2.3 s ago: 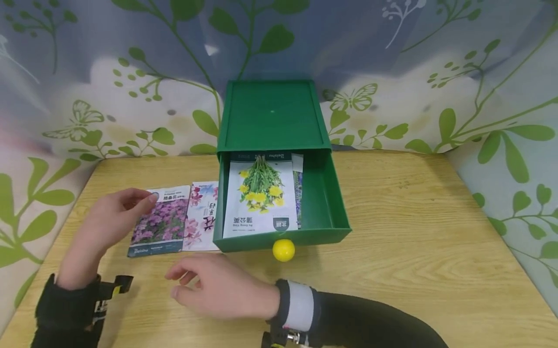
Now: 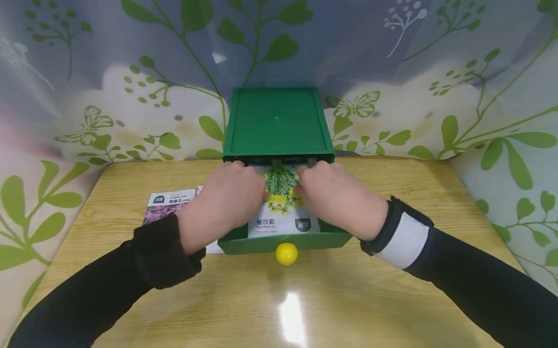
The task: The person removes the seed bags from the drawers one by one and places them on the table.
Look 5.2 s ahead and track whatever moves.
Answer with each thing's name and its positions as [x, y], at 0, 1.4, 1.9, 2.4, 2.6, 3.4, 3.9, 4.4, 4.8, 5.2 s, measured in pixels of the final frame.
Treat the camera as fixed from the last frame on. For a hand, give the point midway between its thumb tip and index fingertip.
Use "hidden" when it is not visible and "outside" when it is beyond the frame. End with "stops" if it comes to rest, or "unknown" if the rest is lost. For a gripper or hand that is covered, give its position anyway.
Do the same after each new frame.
yellow dandelion seed packet: [280, 198] [270, 195] [276, 203] [250, 211] [233, 218] [154, 238] [141, 228] [134, 218] [124, 218] [125, 222]
left hand: [259, 196] [251, 174] [251, 191] [225, 198] [208, 205] [140, 225] [127, 220] [115, 208] [111, 207] [114, 215]
right hand: [299, 191] [297, 180] [306, 187] [288, 203] [272, 213] [174, 244] [165, 236] [167, 244] [168, 251] [169, 257]

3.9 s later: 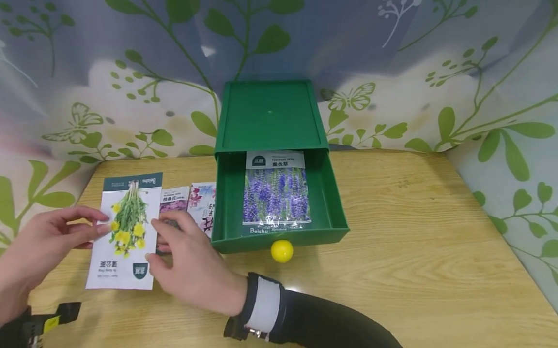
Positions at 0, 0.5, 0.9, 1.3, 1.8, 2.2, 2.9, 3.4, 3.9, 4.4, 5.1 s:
yellow dandelion seed packet: [127, 229] [121, 218] [115, 217] [116, 222] [118, 225] [108, 223] stops
left hand: [119, 220] [107, 208] [104, 207] [107, 214] [105, 211] [123, 193] [203, 181] [251, 184] [248, 197] [259, 184] [258, 176]
right hand: [156, 236] [159, 243] [160, 250] [161, 257] [164, 269] [185, 279] [284, 196] [297, 185] [303, 185] [297, 189] [290, 175]

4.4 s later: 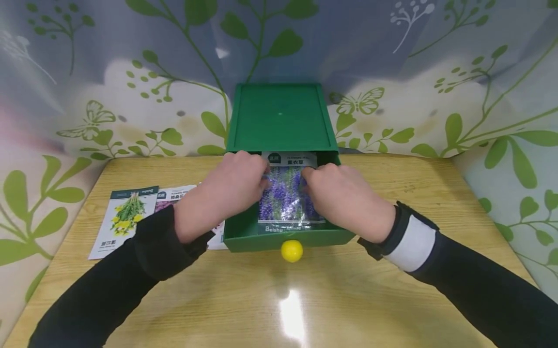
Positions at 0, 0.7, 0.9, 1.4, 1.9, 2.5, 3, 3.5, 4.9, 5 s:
lavender seed packet: [289, 192] [289, 192] [290, 191] [291, 196] [285, 203] [232, 225] [178, 241] [140, 247] [106, 221] [105, 223]
left hand: [269, 184] [268, 176] [266, 176] [263, 180] [253, 188] [206, 203] [151, 226] [124, 228] [89, 209] [86, 211]
right hand: [306, 190] [300, 176] [303, 172] [309, 181] [312, 194] [269, 227] [214, 246] [176, 251] [167, 253] [168, 255]

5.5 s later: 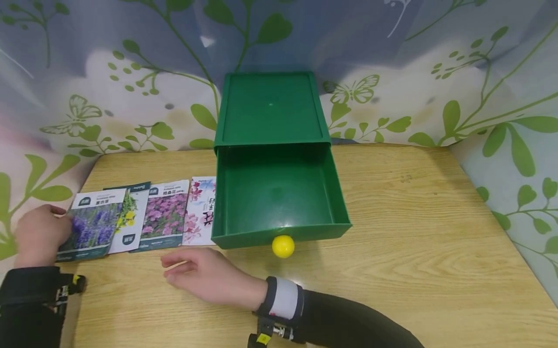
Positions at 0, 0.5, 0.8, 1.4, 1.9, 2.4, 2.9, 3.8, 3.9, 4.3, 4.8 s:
green drawer with yellow knob: [282, 201] [282, 201] [282, 201] [282, 201] [282, 202] [280, 201] [278, 198] [277, 186] [277, 185] [276, 179] [276, 170]
left hand: [74, 215] [84, 201] [113, 180] [190, 152] [228, 138] stops
right hand: [170, 263] [207, 276] [235, 284] [276, 265] [280, 251] [274, 248] [271, 242] [269, 219] [268, 216] [267, 205] [268, 189]

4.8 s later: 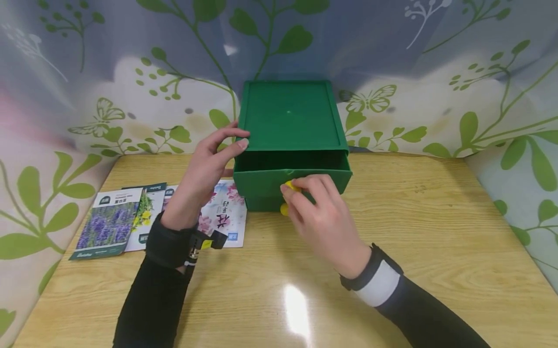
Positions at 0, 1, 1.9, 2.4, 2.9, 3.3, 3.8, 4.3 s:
green drawer with yellow knob: [292, 175] [292, 163] stops
green drawer with yellow knob: hidden [284, 188] [284, 188] [286, 188] [286, 191] [287, 195] [289, 203] [290, 211]
right hand: [285, 193] [283, 173] [296, 185] [285, 195] [286, 200] [285, 207] [286, 224] [287, 240]

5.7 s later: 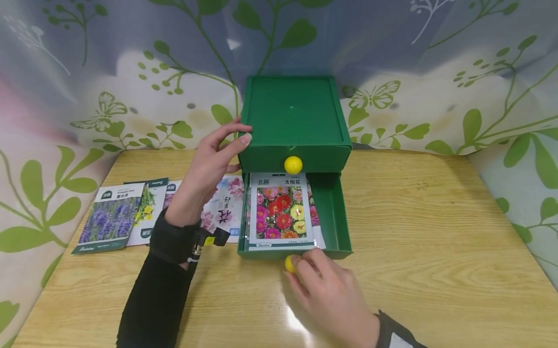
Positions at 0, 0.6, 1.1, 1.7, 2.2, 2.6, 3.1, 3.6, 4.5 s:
red and multicolored flower seed packet: [281, 211] [281, 211] [281, 211] [283, 210] [288, 210] [289, 210] [290, 209] [294, 209] [346, 235]
left hand: [252, 136] [239, 136] [253, 188] [265, 206] [269, 211] [272, 206] [274, 204] [272, 199] [314, 219]
right hand: [288, 265] [296, 263] [316, 219] [300, 223] [309, 212] [307, 208] [313, 198] [318, 198] [364, 221]

